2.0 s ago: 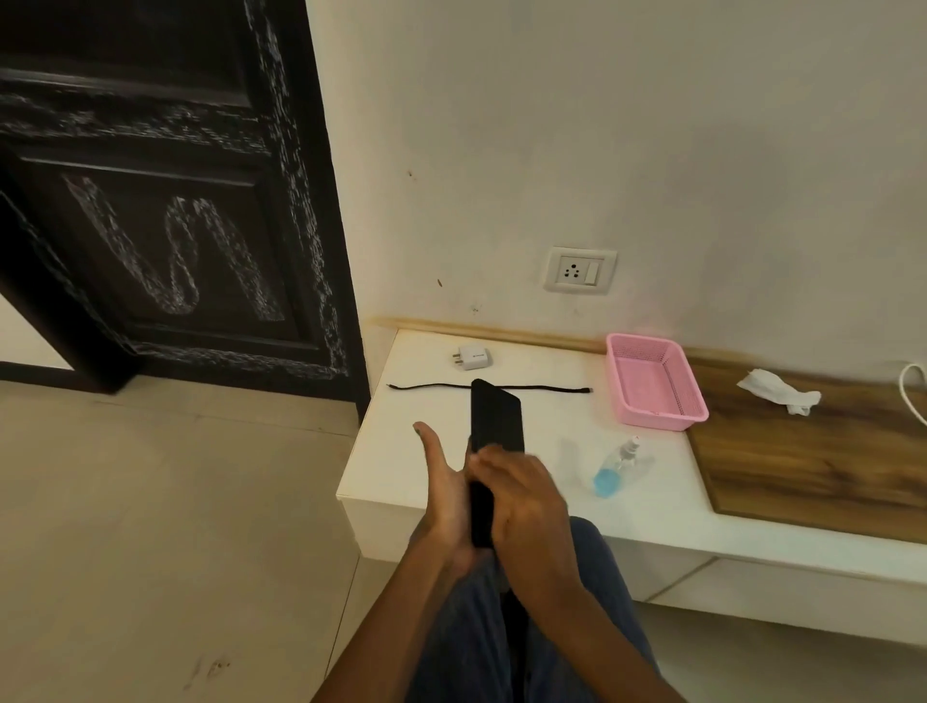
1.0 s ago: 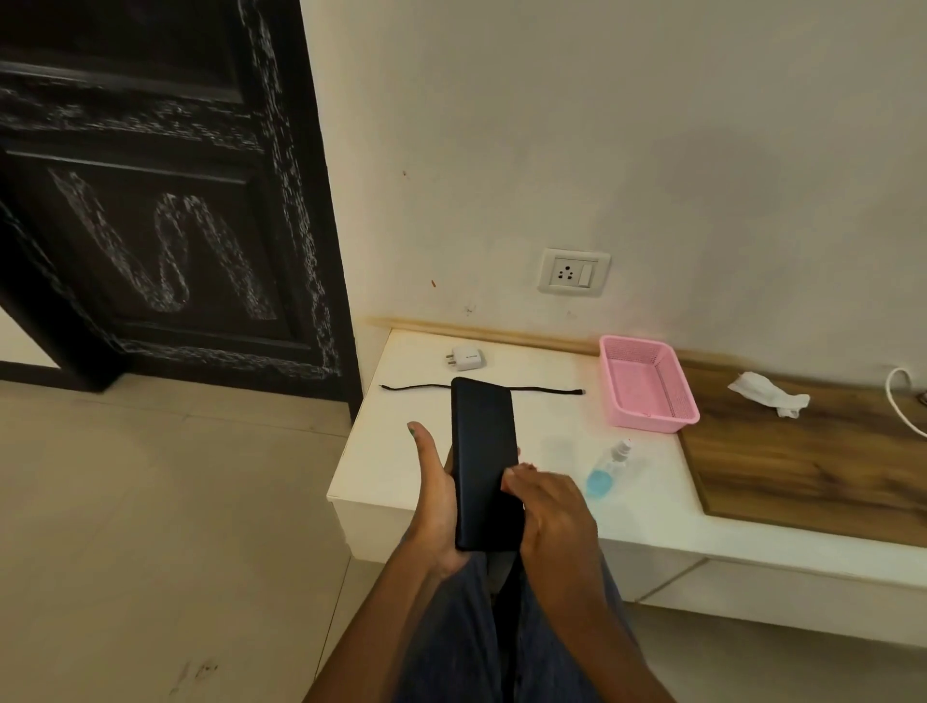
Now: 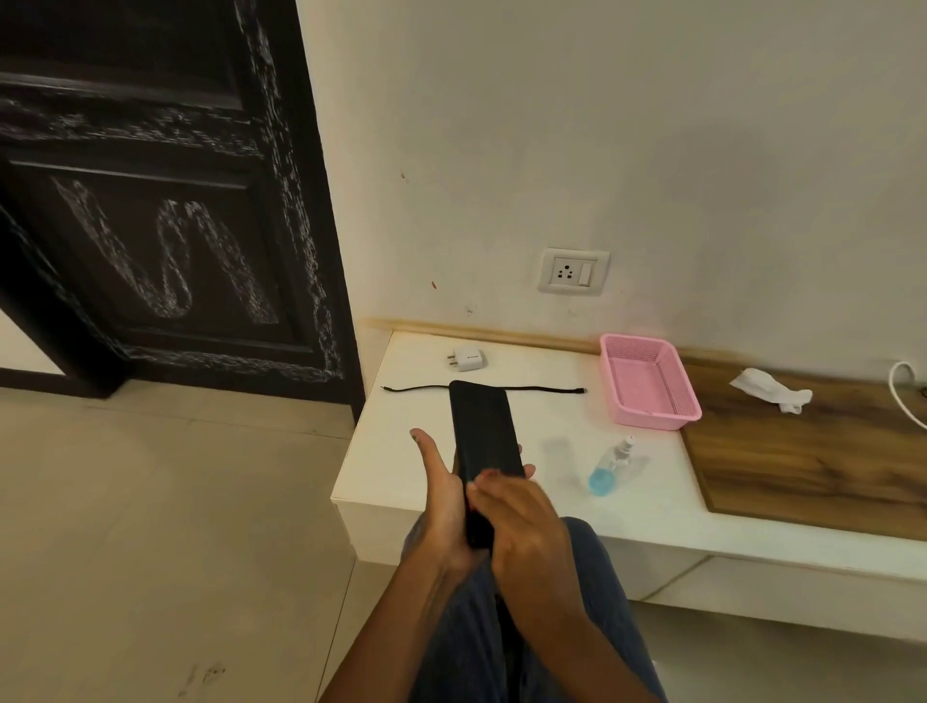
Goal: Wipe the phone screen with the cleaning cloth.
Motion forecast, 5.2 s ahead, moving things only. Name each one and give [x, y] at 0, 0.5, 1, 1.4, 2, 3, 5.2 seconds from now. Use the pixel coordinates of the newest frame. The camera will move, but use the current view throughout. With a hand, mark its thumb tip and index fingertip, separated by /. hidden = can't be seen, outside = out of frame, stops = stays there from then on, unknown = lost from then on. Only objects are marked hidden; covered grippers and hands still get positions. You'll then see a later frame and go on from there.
black smartphone: [487, 449] [486, 481] [487, 470] [505, 478] [471, 458] [500, 464] hidden
orange cleaning cloth: hidden hidden hidden hidden [527, 503] [561, 512] [596, 509]
left hand: [424, 428]/[514, 448] [431, 441]/[517, 451] [430, 431]/[517, 448] [444, 433]/[525, 445] [411, 425]/[496, 434] [443, 422]/[520, 441] unknown
right hand: [485, 525]/[477, 493] [491, 480]/[482, 458] [516, 506]/[504, 476] [538, 456]/[522, 428] [528, 533]/[516, 521] [567, 498]/[560, 484] [613, 485]/[617, 481]

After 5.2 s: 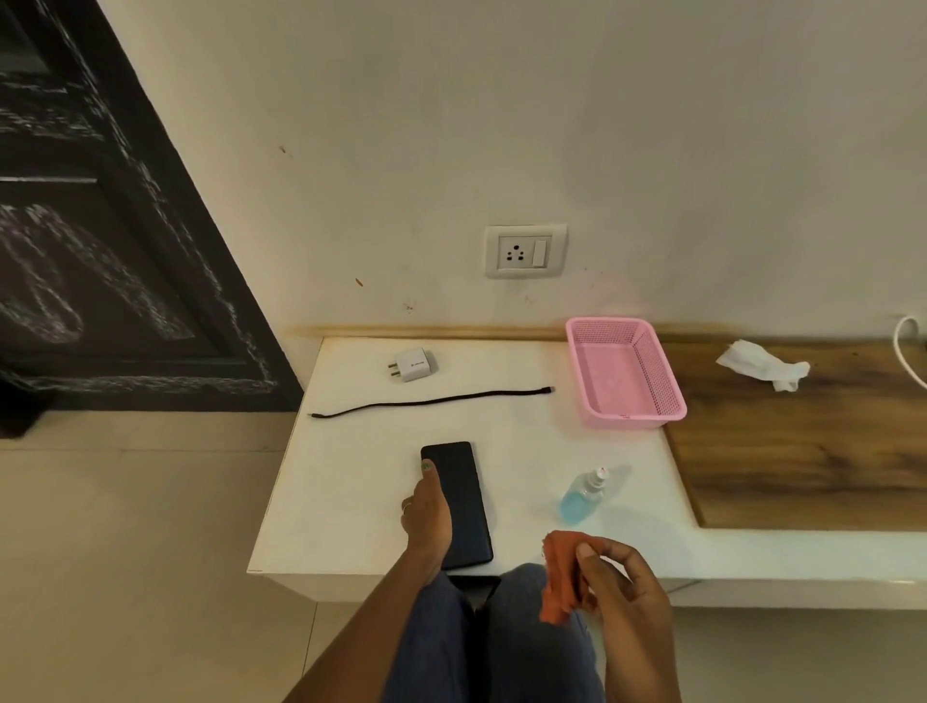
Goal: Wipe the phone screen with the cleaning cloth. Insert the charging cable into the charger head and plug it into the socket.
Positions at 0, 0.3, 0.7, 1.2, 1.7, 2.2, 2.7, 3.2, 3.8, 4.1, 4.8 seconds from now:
orange cleaning cloth: [562, 574] [566, 566] [535, 570] [534, 564] [517, 504] [511, 483] stops
white charger head: [413, 365] [413, 365] [413, 365] [413, 365] [413, 365] [413, 365] [413, 365] [413, 365] [402, 384] [391, 450] [397, 461]
right hand: [580, 554]/[584, 552] [586, 548]/[588, 547] [551, 544]/[550, 542] [550, 545]/[561, 526] [536, 493]/[537, 470] [527, 484]/[530, 459] [481, 470]/[469, 460] [434, 393]/[430, 367] [396, 405]/[401, 369] [388, 472]/[380, 421] [311, 413]/[318, 402]

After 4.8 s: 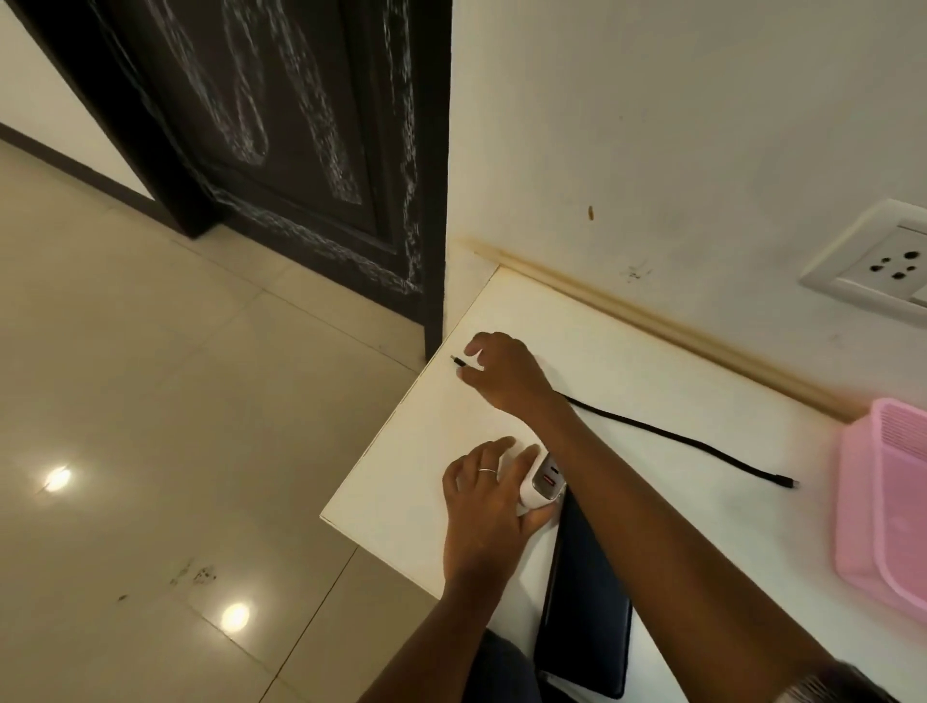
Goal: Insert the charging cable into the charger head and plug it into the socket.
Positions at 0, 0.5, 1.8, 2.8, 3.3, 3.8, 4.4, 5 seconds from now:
white charger head: [543, 481] [549, 476] [546, 482] [765, 353] [876, 315] [885, 301] [894, 287] [892, 292]
black charging cable: [623, 419] [739, 479] [666, 400] [757, 412] [845, 364] [850, 342] [849, 364] [846, 389]
left hand: [558, 485]/[532, 450] [555, 485]/[529, 448] [552, 496]/[533, 455] [567, 484]/[522, 447] [555, 481]/[516, 461] stops
right hand: [458, 360]/[469, 347] [540, 345]/[540, 351] [575, 469]/[571, 470] [724, 369]/[792, 360] [831, 319]/[908, 335] [838, 291]/[918, 321] [845, 278]/[922, 310] [811, 399]/[844, 380]

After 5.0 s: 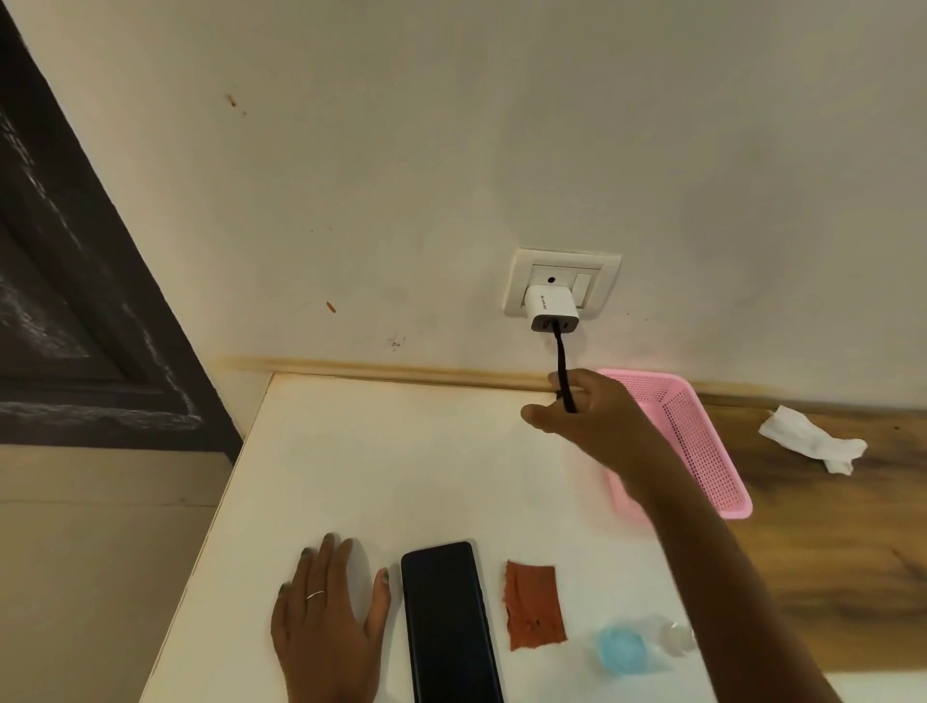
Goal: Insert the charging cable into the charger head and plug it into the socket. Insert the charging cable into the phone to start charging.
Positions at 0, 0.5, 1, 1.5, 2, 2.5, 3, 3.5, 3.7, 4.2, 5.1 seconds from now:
black smartphone: [449, 631] [449, 631] [449, 631] [449, 631] [431, 632] [447, 533] [389, 508] [385, 505] [385, 506] [376, 509] [374, 505]
black charging cable: [563, 380] [621, 532] [550, 519] [525, 501] [539, 480] [619, 507] [617, 519] [525, 528] [543, 530] [540, 586] [536, 541]
left hand: [388, 562]/[354, 569] [386, 566]/[351, 551] [378, 577]/[343, 547] [374, 575]/[342, 544] [376, 566]/[356, 539] [429, 496]/[480, 516] [349, 497]/[408, 480] [334, 499]/[391, 479] [332, 501]/[392, 485] [322, 506]/[387, 486] [320, 507]/[385, 485]
right hand: [523, 411]/[544, 383] [585, 355]/[567, 269] [464, 654]/[535, 533] [436, 682]/[500, 624] [391, 673]/[463, 623] [450, 547]/[452, 532] [491, 547]/[479, 524] [504, 513]/[469, 577] [493, 532]/[478, 573] [432, 556]/[442, 548] [418, 567]/[423, 568]

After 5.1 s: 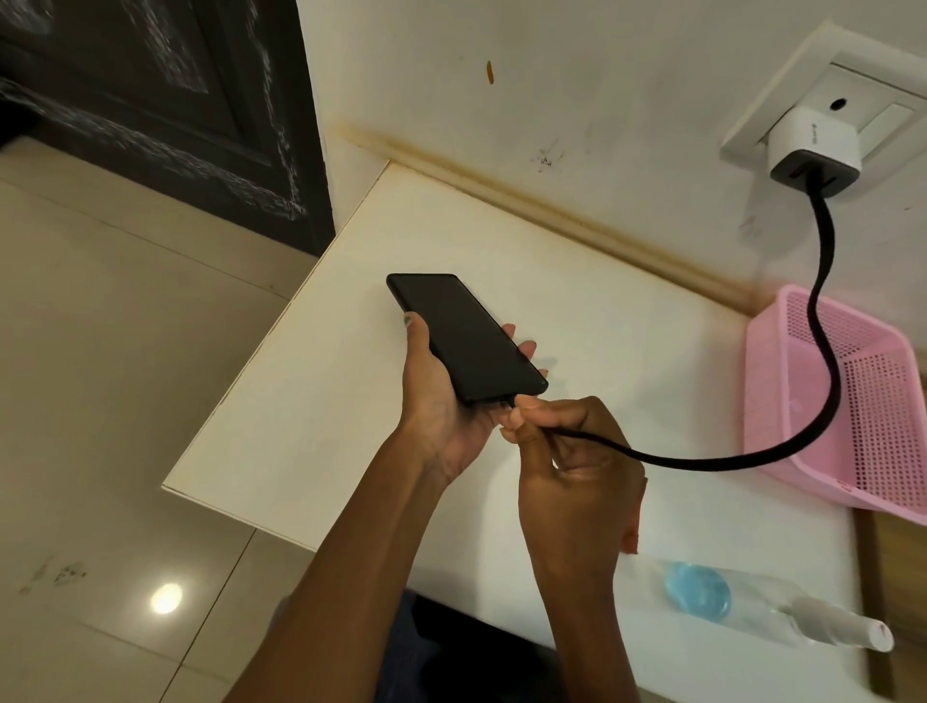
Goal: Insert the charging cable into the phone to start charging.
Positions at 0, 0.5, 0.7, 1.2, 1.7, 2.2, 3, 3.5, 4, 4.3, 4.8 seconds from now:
black smartphone: [466, 338] [484, 327] [497, 333] [531, 348] [538, 352] [538, 354] [540, 353] [543, 355] [530, 348] [521, 340] [537, 352]
black charging cable: [823, 417] [851, 457] [819, 453] [819, 453] [819, 453] [819, 453] [766, 455] [741, 472] [773, 449] [769, 450] [783, 450]
left hand: [416, 311]/[493, 315] [436, 307]/[513, 303] unknown
right hand: [514, 412]/[521, 414] [672, 415]/[693, 417] unknown

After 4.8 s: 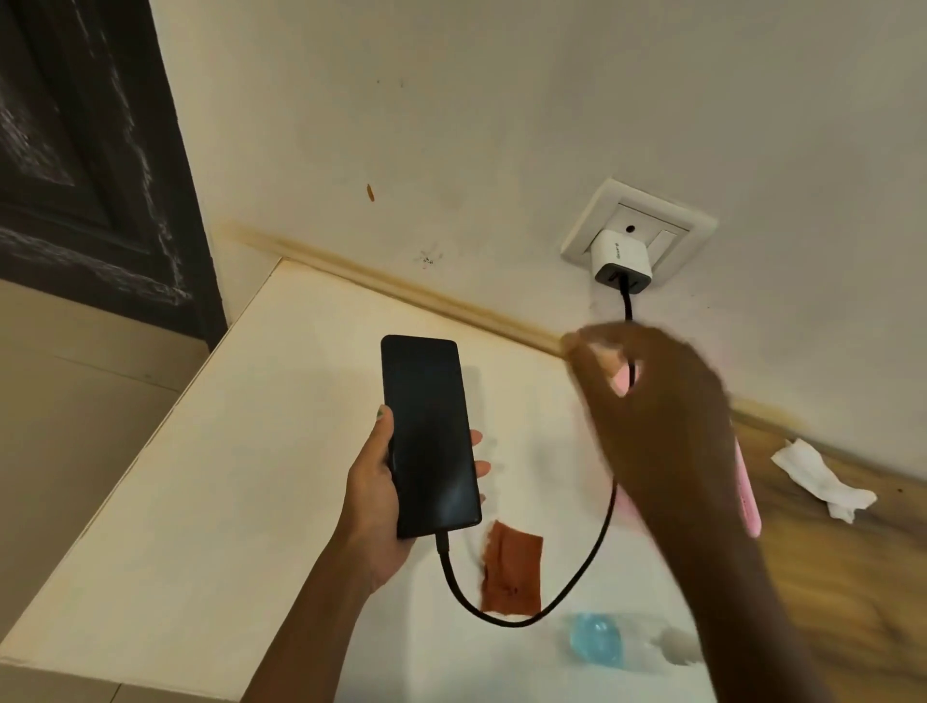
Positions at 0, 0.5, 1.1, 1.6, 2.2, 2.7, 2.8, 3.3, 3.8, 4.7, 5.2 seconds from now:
black smartphone: [430, 435] [431, 437] [430, 436] [432, 436] [415, 429] [429, 433] [431, 434] [412, 428] [404, 423] [416, 425] [415, 427]
left hand: [391, 412]/[455, 412] [395, 409]/[456, 411] [393, 410]/[455, 411] [394, 410]/[456, 412] [362, 408]/[422, 409] [366, 405]/[427, 411] [369, 406]/[434, 415] [357, 416]/[407, 415] [380, 426]/[419, 432] [410, 465]/[323, 401] [396, 460]/[322, 408]
right hand: [572, 326]/[574, 318] [628, 257]/[629, 251] [629, 358]/[642, 286] [660, 343]/[679, 311] [479, 449]/[496, 413] [454, 468]/[466, 430] [453, 470]/[467, 430] [534, 453]/[520, 423] [480, 469]/[484, 452] [449, 482]/[493, 448] [545, 471]/[586, 456]

